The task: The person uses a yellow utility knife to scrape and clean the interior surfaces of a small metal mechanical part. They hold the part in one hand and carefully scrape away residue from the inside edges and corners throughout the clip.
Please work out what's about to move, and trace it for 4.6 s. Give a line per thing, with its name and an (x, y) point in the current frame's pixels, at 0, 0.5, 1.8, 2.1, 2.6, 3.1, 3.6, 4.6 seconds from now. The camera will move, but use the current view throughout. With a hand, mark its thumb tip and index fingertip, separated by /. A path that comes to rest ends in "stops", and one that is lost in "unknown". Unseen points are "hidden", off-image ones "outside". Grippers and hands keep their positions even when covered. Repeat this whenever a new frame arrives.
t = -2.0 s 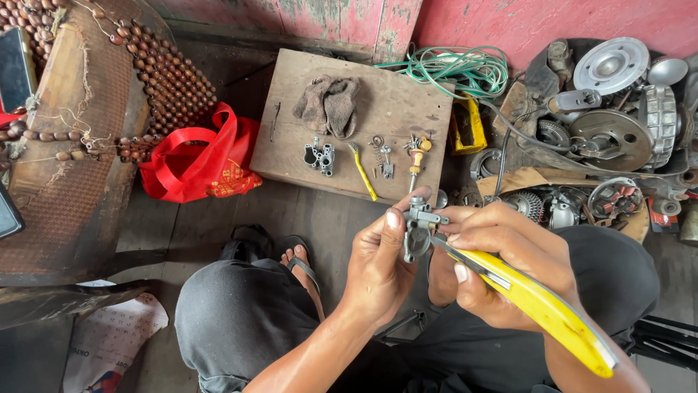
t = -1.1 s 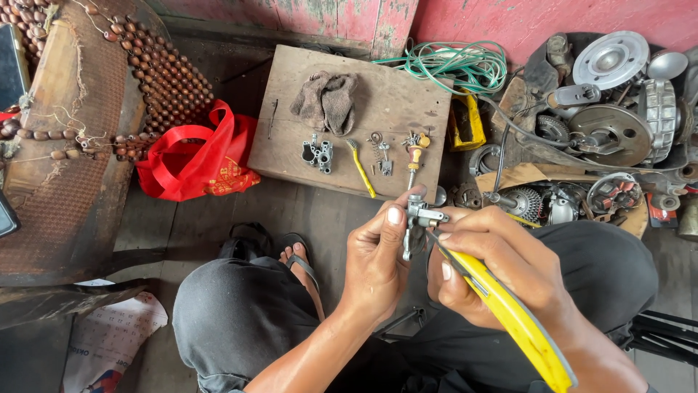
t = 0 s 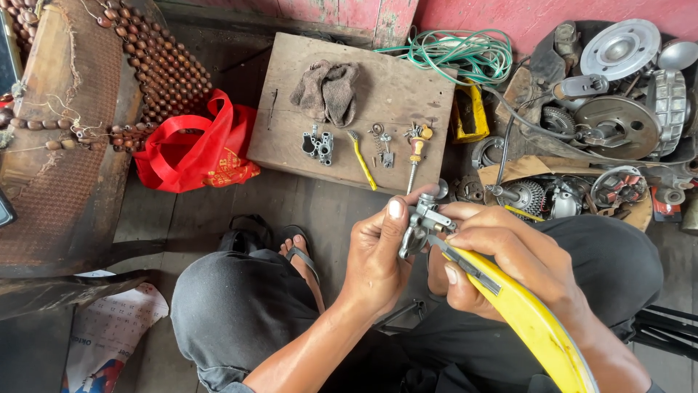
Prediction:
yellow utility knife: (523, 308) (524, 313) (562, 296) (551, 297) (543, 280) (551, 274) (545, 264) (547, 267)
left hand: (398, 203)/(435, 191) (395, 202)/(434, 191) (390, 204)/(442, 195) (392, 203)/(441, 194) (399, 199)/(440, 203) stops
right hand: (452, 270)/(452, 242) (448, 272)/(448, 245) (492, 275)/(494, 244) (467, 274)/(468, 245) (455, 260)/(460, 239) (461, 256)/(465, 236) (455, 256)/(457, 233) (460, 253)/(462, 233)

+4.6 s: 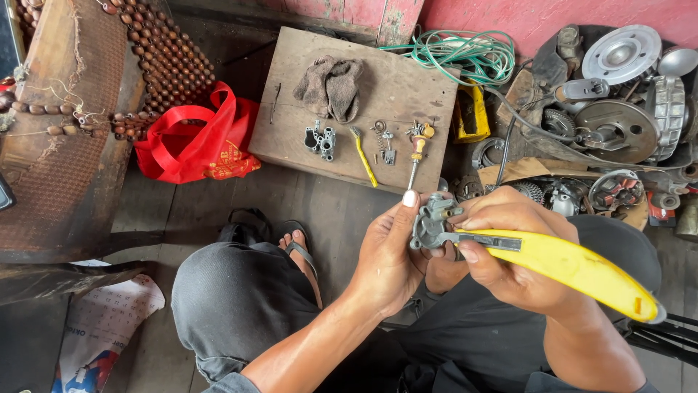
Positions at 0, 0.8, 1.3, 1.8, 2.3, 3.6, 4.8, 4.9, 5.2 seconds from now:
yellow utility knife: (553, 259) (551, 262) (550, 263) (548, 263) (548, 269) (549, 277) (542, 284) stops
left hand: (411, 194)/(448, 201) (412, 194)/(451, 194) (409, 194)/(450, 193) (409, 194)/(449, 193) (407, 194)/(449, 193) (404, 194)/(446, 189) (402, 193)/(443, 188) (402, 194)/(441, 188) (400, 193)/(442, 202)

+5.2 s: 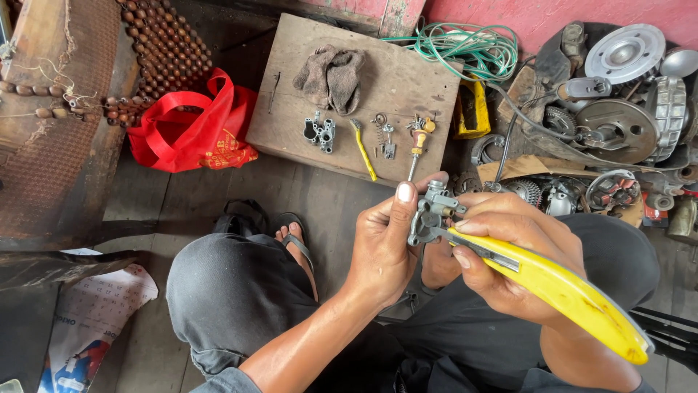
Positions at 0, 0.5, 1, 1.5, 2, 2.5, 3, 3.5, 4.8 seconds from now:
yellow utility knife: (548, 283) (541, 287) (543, 278) (545, 280) (545, 281) (569, 269) (579, 281) (566, 291) (551, 275)
left hand: (407, 186)/(448, 197) (407, 185)/(449, 192) (406, 184)/(446, 209) (406, 185)/(447, 196) (406, 187)/(443, 181) (405, 184)/(449, 195) (408, 190)/(461, 199) (408, 186)/(460, 193) (425, 187)/(462, 208)
right hand: (467, 249)/(466, 228) (461, 251)/(462, 233) (456, 243)/(466, 228) (457, 246)/(466, 229) (458, 249)/(463, 229) (475, 247)/(484, 225) (487, 259)/(498, 238) (469, 263)/(474, 239) (463, 263)/(462, 230)

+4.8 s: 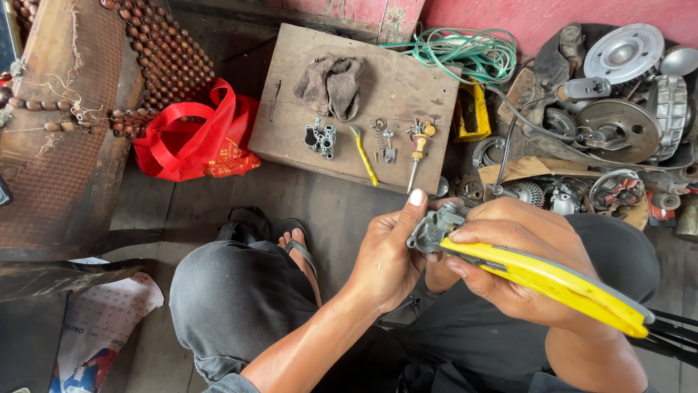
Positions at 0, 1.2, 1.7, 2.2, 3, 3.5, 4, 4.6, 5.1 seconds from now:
left hand: (420, 193)/(458, 212) (425, 195)/(454, 228) (423, 193)/(459, 216) (424, 197)/(458, 223) stops

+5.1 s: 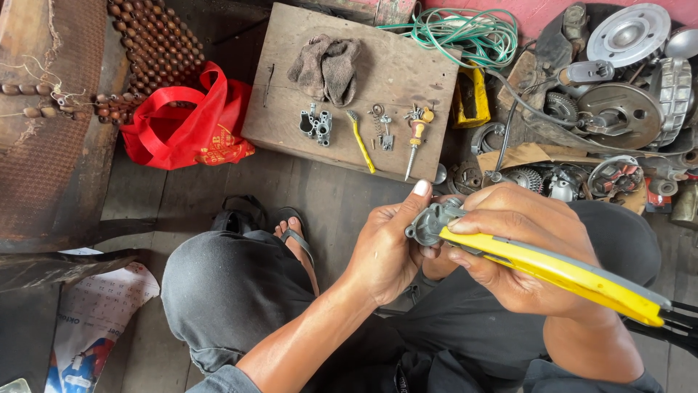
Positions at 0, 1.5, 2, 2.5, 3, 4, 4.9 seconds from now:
yellow utility knife: (551, 266) (550, 272) (550, 274) (548, 276) (544, 282) (586, 258) (574, 280)
small gray metal carburetor bowl: (433, 223) (433, 224) (434, 223) (433, 222) (432, 220) (434, 239) (435, 235)
left hand: (424, 183)/(458, 216) (424, 184)/(454, 217) (423, 183)/(458, 215) (422, 182)/(457, 212) (418, 180)/(457, 205) (434, 190)/(472, 229) (437, 190)/(474, 221)
right hand: (465, 257)/(457, 225) (463, 261)/(456, 235) (464, 261)/(459, 234) (464, 264)/(458, 234) (459, 263)/(460, 233) (523, 272)/(511, 234) (473, 257)/(478, 226)

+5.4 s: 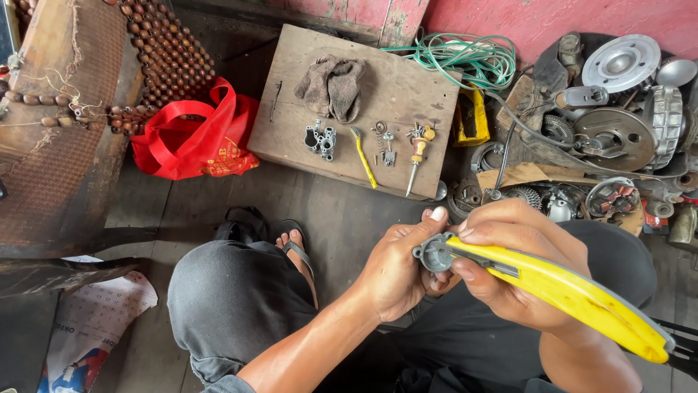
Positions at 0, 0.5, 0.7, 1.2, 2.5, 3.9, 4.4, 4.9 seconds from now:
yellow utility knife: (558, 286) (554, 290) (551, 287) (554, 277) (581, 305) (530, 310) (513, 306) (531, 309)
small gray metal carburetor bowl: (437, 252) (438, 252) (436, 250) (437, 255) (437, 245) (430, 236) (421, 233) (438, 236)
left hand: (443, 208)/(458, 252) (441, 208)/(446, 257) (443, 206)/(443, 255) (449, 215)/(447, 258) (430, 203)/(479, 220) (407, 231)/(432, 194) (400, 234)/(425, 198) (422, 240)/(445, 204)
right hand: (463, 263)/(467, 237) (460, 261)/(467, 234) (457, 259)/(464, 233) (464, 266)/(461, 237) (513, 280)/(533, 256) (458, 268)/(475, 256) (443, 265)/(458, 253) (463, 269)/(481, 258)

